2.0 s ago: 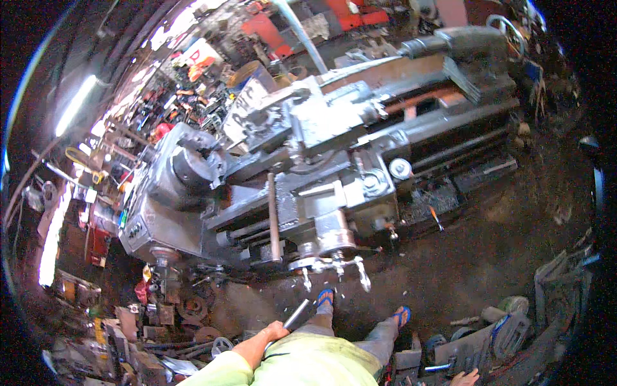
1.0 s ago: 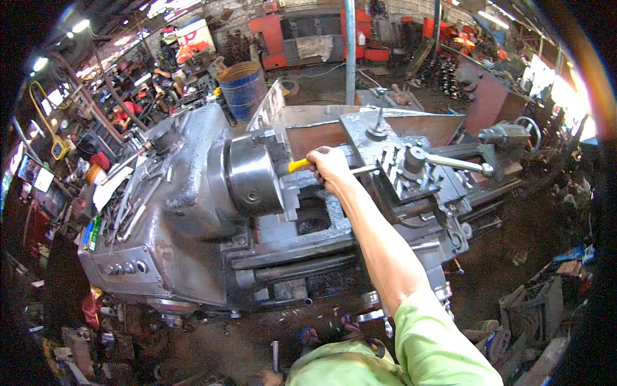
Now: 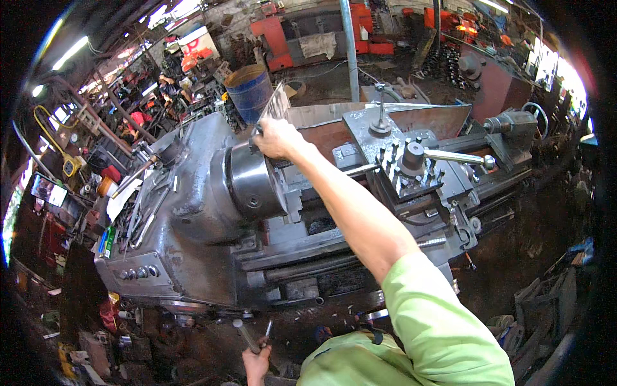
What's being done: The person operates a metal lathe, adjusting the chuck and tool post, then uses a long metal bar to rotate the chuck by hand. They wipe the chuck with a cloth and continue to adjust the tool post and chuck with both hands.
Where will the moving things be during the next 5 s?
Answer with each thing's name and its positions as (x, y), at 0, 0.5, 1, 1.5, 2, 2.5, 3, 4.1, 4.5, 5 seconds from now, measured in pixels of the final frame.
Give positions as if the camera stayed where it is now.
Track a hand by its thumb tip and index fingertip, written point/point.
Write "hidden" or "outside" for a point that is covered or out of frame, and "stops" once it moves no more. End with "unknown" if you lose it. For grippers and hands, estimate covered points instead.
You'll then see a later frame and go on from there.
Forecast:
T-handle steel chuck key: (258, 349) (208, 264) (253, 158) (203, 286) (208, 319) (198, 326) (232, 216) (203, 303) (200, 318) (222, 240)
yellow-handled paintbrush: (270, 141) (279, 189) (359, 212) (289, 165) (298, 138) (297, 155) (333, 215) (300, 147) (295, 147) (307, 193)
round steel lathe chuck: (256, 179) (254, 172) (270, 179) (255, 181) (255, 181) (256, 179) (261, 174) (257, 179) (256, 181) (265, 165)
left hand: (267, 347)/(266, 342) (235, 255)/(235, 240) (266, 165)/(265, 159) (224, 267)/(222, 255) (225, 305)/(223, 294) (218, 306)/(214, 293) (256, 210)/(256, 195) (223, 287)/(221, 276) (221, 302)/(217, 288) (247, 225)/(245, 213)
right hand: (259, 132)/(264, 124) (273, 190)/(278, 178) (354, 199)/(357, 202) (294, 153)/(291, 163) (293, 131)/(300, 130) (250, 147)/(257, 141) (325, 212)/(332, 214) (299, 140)/(301, 135) (247, 139)/(255, 138) (309, 199)/(303, 190)

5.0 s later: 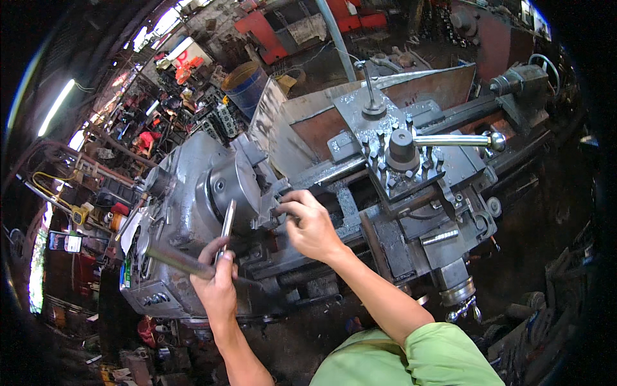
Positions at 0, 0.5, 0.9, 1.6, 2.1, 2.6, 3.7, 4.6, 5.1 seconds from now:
T-handle steel chuck key: (206, 271) (212, 211) (204, 283) (207, 259) (219, 219) (209, 235) (200, 241) (258, 288) (229, 196)
yellow-handled paintbrush: (286, 207) (333, 214) (278, 167) (272, 163) (369, 249) (451, 284) (433, 271) (427, 292) (414, 271)
round steel lathe chuck: (237, 188) (246, 190) (239, 194) (238, 197) (237, 196) (237, 196) (237, 196) (244, 193) (246, 197)
left hand: (227, 253)/(225, 241) (234, 204)/(235, 195) (222, 265)/(220, 253) (224, 250)/(224, 242) (213, 227)/(213, 212) (208, 207)/(217, 203) (209, 225)/(218, 223) (274, 283)/(274, 279) (240, 205)/(243, 201)
right hand: (290, 214)/(282, 205) (325, 207)/(327, 201) (287, 151)/(285, 149) (278, 165)/(275, 153) (380, 242)/(374, 230) (458, 303)/(459, 291) (454, 280)/(447, 269) (442, 299)/(437, 290) (432, 281)/(426, 272)

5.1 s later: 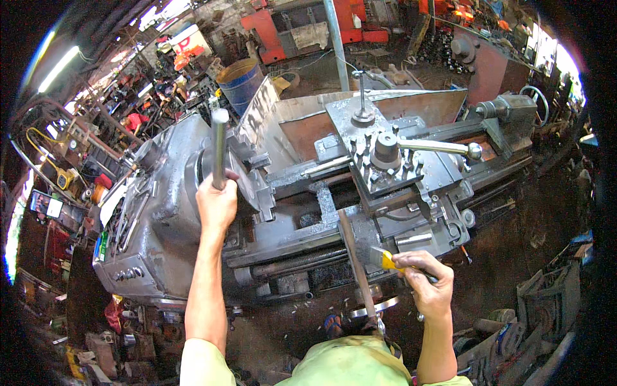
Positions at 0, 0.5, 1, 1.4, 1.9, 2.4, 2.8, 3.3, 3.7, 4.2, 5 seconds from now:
T-handle steel chuck key: (219, 176) (198, 292) (200, 323) (184, 312) (200, 223) (212, 185) (195, 239) (206, 229) (202, 227) (201, 200) (190, 182)
yellow-handled paintbrush: (390, 262) (272, 168) (266, 133) (248, 146) (289, 208) (309, 202) (262, 171) (277, 174) (318, 206) (418, 302) outside
left hand: (228, 185)/(231, 182) (223, 282)/(224, 276) (218, 313)/(217, 309) (204, 298)/(203, 293) (218, 216)/(222, 210) (224, 186)/(227, 182) (213, 229)/(217, 225) (214, 230)/(214, 223) (204, 231)/(210, 217) (216, 215)/(206, 211) (231, 170)/(215, 154)
right hand: (407, 272)/(401, 262) (280, 167)/(277, 161) (266, 142)/(263, 129) (234, 151)/(228, 137) (293, 217)/(280, 203) (313, 208)/(305, 201) (270, 167)/(268, 162) (281, 190)/(278, 181) (321, 227)/(313, 218) (409, 301)/(407, 299) outside

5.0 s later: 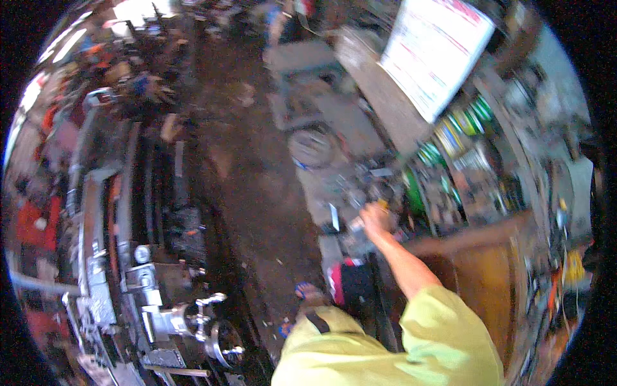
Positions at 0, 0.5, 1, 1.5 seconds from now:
yellow-handled paintbrush: (380, 207) (400, 216) (400, 216) hidden
right hand: (363, 216)/(365, 218) (302, 227)/(300, 219) (104, 341)/(91, 332) (72, 319)/(69, 305)

